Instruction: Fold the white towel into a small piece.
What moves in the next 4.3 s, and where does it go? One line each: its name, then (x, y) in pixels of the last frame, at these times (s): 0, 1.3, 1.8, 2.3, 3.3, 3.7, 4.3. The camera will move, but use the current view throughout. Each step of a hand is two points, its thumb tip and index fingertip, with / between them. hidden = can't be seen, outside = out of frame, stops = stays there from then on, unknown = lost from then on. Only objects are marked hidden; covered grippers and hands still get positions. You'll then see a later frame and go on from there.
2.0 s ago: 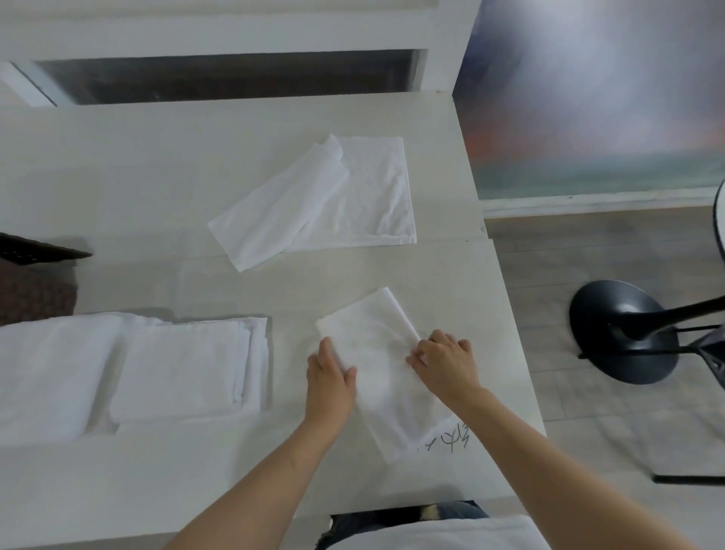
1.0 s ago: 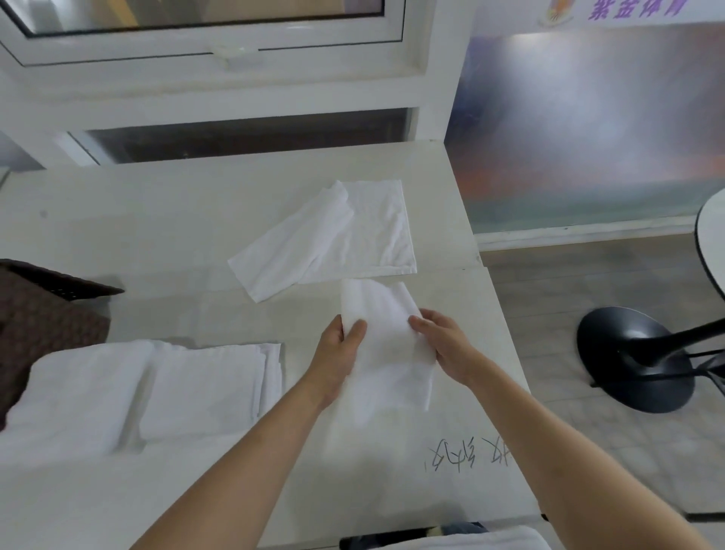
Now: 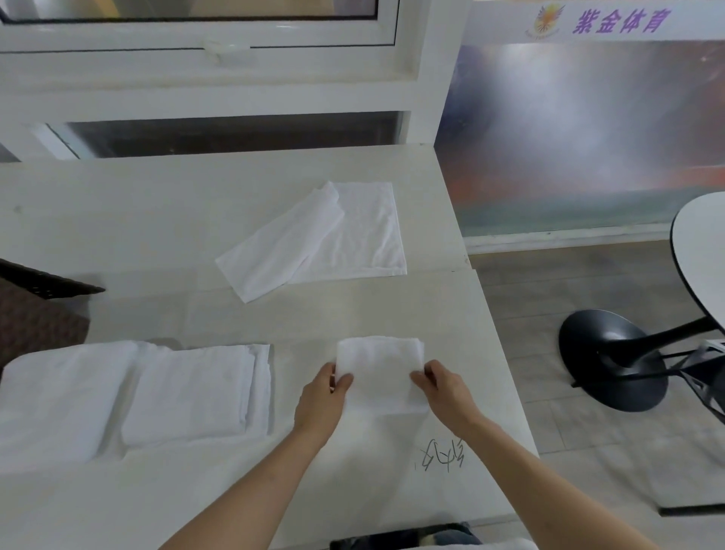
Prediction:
white towel: (381, 374) (378, 376) (378, 376) (378, 380) (177, 387) stops
left hand: (348, 372)/(343, 378) (374, 386)/(369, 355) (346, 383)/(341, 355) (352, 378)/(347, 353) (120, 396)/(125, 371) (125, 393)/(138, 369) (179, 418)/(178, 371)
right hand: (418, 374)/(431, 389) (393, 379)/(390, 349) (400, 378)/(404, 350) (400, 380)/(403, 360) (206, 382)/(212, 354) (208, 386)/(218, 355) (199, 426)/(210, 376)

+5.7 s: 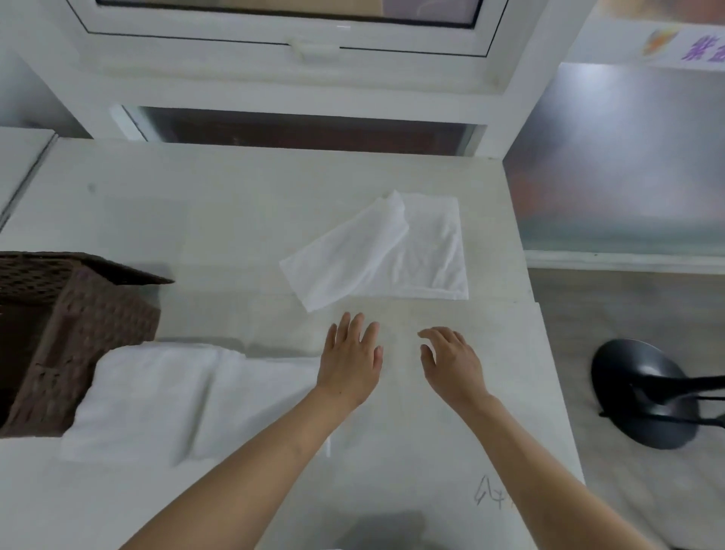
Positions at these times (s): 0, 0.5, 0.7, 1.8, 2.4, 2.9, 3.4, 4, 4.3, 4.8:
white towel: (383, 252) (383, 252) (383, 252) (422, 300) (446, 359) (446, 366) (454, 400) (474, 374) (476, 300) (566, 113)
left hand: (377, 345)/(371, 322) (429, 302)/(428, 284) (428, 311)/(431, 292) (420, 380)/(427, 371) (395, 448)/(399, 432) (403, 419)/(414, 420) (383, 401)/(401, 395) (383, 273)/(392, 280) (391, 106)/(398, 114) outside
right hand: (428, 351)/(423, 337) (470, 307)/(459, 284) (466, 309)/(460, 292) (484, 339)/(472, 320) (484, 470)/(469, 436) (520, 448)/(520, 450) (575, 443)/(571, 443) (620, 298)/(616, 322) (661, 128)/(636, 142) outside

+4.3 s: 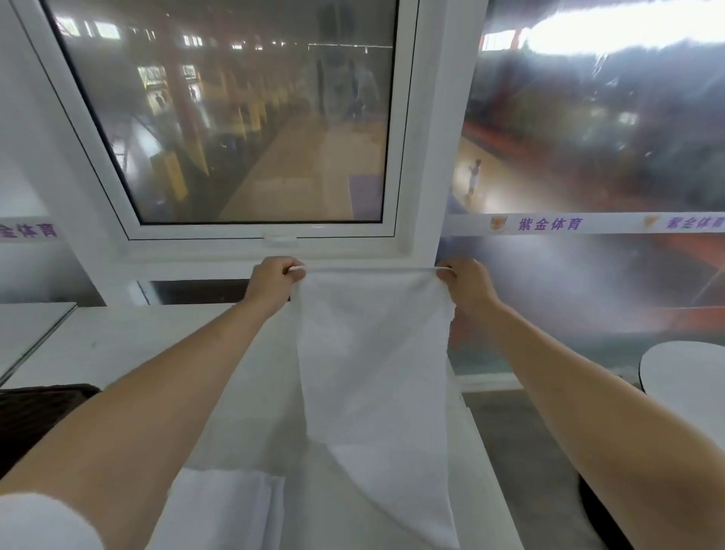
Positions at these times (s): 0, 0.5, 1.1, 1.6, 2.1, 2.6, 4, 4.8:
white towel: (376, 386) (390, 268) (395, 396) (412, 518) outside (439, 549) (398, 492) (399, 494)
left hand: (301, 271)/(305, 275) (313, 168)/(321, 169) (315, 365)/(320, 364) (329, 515)/(337, 524) outside (341, 508)/(349, 522) (366, 497)/(369, 472) outside
right hand: (443, 272)/(438, 279) (473, 168)/(465, 173) (486, 369)/(487, 383) (525, 517)/(516, 523) outside (509, 499)/(511, 502) (432, 482)/(427, 469) outside

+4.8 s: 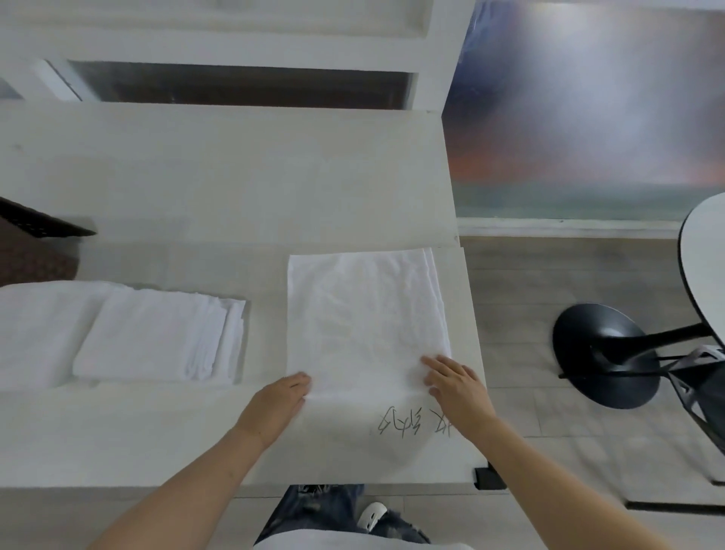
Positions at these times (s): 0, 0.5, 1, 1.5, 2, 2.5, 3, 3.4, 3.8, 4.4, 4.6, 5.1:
white towel: (366, 327) (373, 359) (370, 333) (370, 329) (370, 343) (375, 355) (377, 316) (390, 204) (381, 337) (385, 314) stops
left hand: (297, 397)/(308, 384) (288, 379)/(298, 373) (301, 293)/(300, 292) (336, 332)/(343, 316) (332, 322)/(332, 298) (360, 318)/(350, 318) (365, 284)/(367, 270) (355, 217)/(355, 212) (342, 366)/(353, 343) (355, 314)/(352, 315) (350, 295)/(342, 289) (358, 304)/(363, 284)
right hand: (435, 391)/(428, 387) (439, 377)/(437, 375) (433, 301)/(434, 299) (392, 327)/(387, 305) (394, 353)/(396, 333) (400, 356)/(395, 343) (410, 274)/(399, 283) (425, 227)/(422, 213) (426, 379)/(414, 363) (415, 319)/(420, 325) (414, 305)/(419, 310) (415, 300)/(418, 311)

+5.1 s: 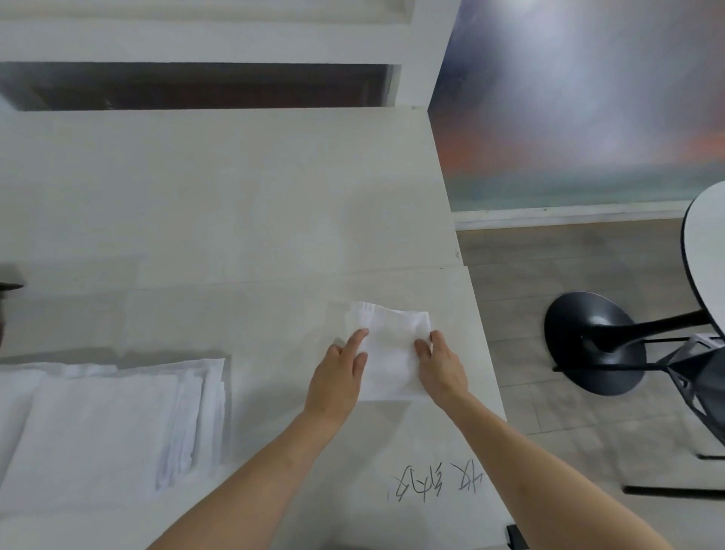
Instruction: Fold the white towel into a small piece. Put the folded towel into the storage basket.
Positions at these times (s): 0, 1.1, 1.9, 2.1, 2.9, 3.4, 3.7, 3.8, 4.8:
white towel: (389, 353) (387, 356) (404, 419) (406, 454) outside outside outside outside outside
stack of folded white towels: (14, 408) (14, 408) (14, 408) (14, 408) (14, 408) (14, 408) (14, 408) (14, 408) (66, 422)
left hand: (361, 353)/(364, 328) (377, 350)/(376, 318) (377, 434)/(364, 396) (378, 477)/(357, 430) outside outside outside outside outside
right hand: (424, 339)/(428, 350) (401, 351)/(406, 319) (436, 420)/(430, 397) (445, 452)/(436, 422) outside outside outside outside outside/(22, 386)

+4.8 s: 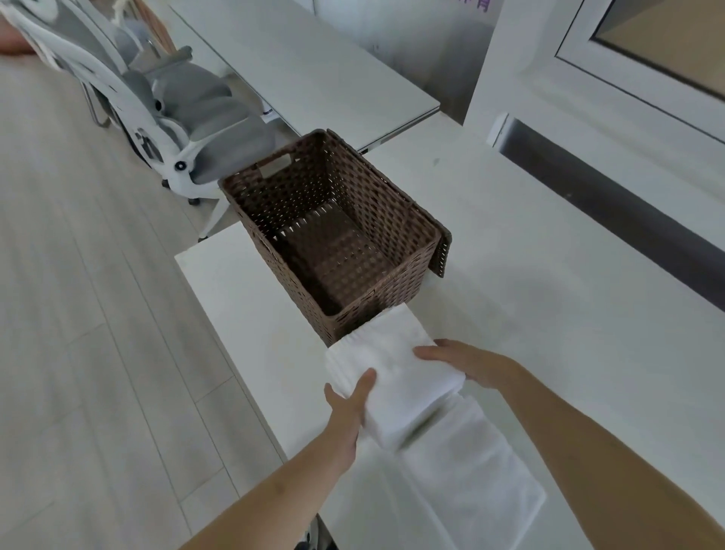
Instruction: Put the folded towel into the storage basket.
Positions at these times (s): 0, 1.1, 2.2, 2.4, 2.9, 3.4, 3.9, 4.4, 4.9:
white towel: (393, 366) (349, 387) (38, 292) (87, 212) (240, 104) (290, 155) (294, 182) (316, 223) (311, 212)
stack of folded white towels: (394, 380) (356, 399) (135, 293) (174, 227) (285, 142) (311, 191) (309, 214) (323, 246) (319, 236)
left hand: (375, 370)/(334, 380) (313, 392)/(344, 395) outside/(25, 309) (23, 207)/(77, 205) (202, 89)/(223, 111) (246, 122)/(260, 169) (265, 145)/(277, 193) (296, 211)/(297, 245) (297, 202)/(293, 221)
right hand: (412, 350)/(419, 353) (360, 366)/(383, 358) outside/(105, 246) (40, 204)/(138, 177) (204, 55)/(265, 98) (290, 133)/(310, 161) (309, 173)/(320, 172) (319, 201)/(320, 210) (322, 191)/(359, 212)

